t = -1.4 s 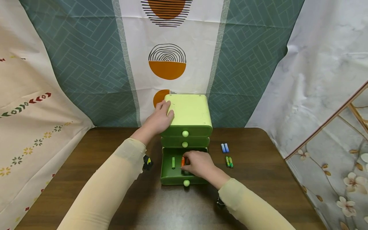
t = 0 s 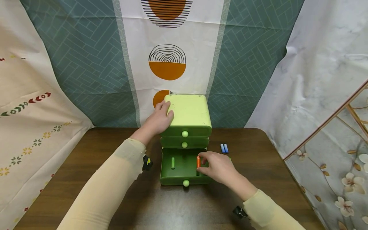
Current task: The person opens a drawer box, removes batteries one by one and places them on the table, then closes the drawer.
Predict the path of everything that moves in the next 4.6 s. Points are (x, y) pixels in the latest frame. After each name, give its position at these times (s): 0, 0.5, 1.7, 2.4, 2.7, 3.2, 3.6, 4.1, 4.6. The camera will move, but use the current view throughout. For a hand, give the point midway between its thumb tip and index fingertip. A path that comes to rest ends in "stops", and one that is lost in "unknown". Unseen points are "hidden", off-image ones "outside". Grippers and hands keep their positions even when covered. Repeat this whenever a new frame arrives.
orange battery: (198, 162) (207, 163) (226, 173) (230, 177) stops
right hand: (196, 165) (205, 165) (224, 175) (228, 181) (228, 182) (228, 180) (229, 179) (222, 168) (207, 163)

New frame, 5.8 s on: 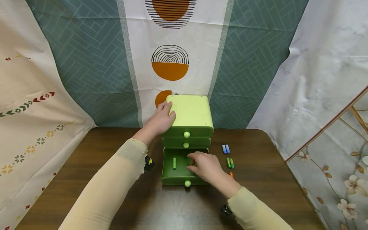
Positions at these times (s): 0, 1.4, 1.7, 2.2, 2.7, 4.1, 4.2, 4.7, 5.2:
light green battery: (174, 163) (174, 163) (174, 163) (174, 163) (175, 163) (188, 163) (190, 163) (204, 162) (221, 164)
right hand: (186, 163) (175, 164) (174, 167) (173, 168) (173, 168) (186, 165) (188, 165) (201, 164) (219, 166)

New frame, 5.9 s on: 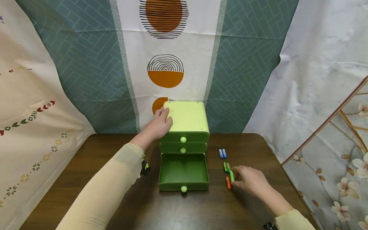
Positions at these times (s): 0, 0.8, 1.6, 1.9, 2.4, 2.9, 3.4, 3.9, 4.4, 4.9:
light green battery: (232, 176) (236, 181) (233, 183) stops
right hand: (230, 178) (233, 183) (231, 186) (230, 186) (230, 186) (227, 181) (212, 181) (196, 185) (185, 190) (181, 193)

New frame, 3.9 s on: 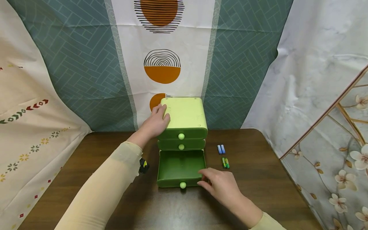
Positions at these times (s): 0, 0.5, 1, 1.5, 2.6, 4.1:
green drawer with round knob: (182, 169) (182, 169) (182, 169) (183, 169) (182, 161) (182, 154)
right hand: (196, 180) (185, 185) (181, 188) (182, 188) (182, 175) (181, 157)

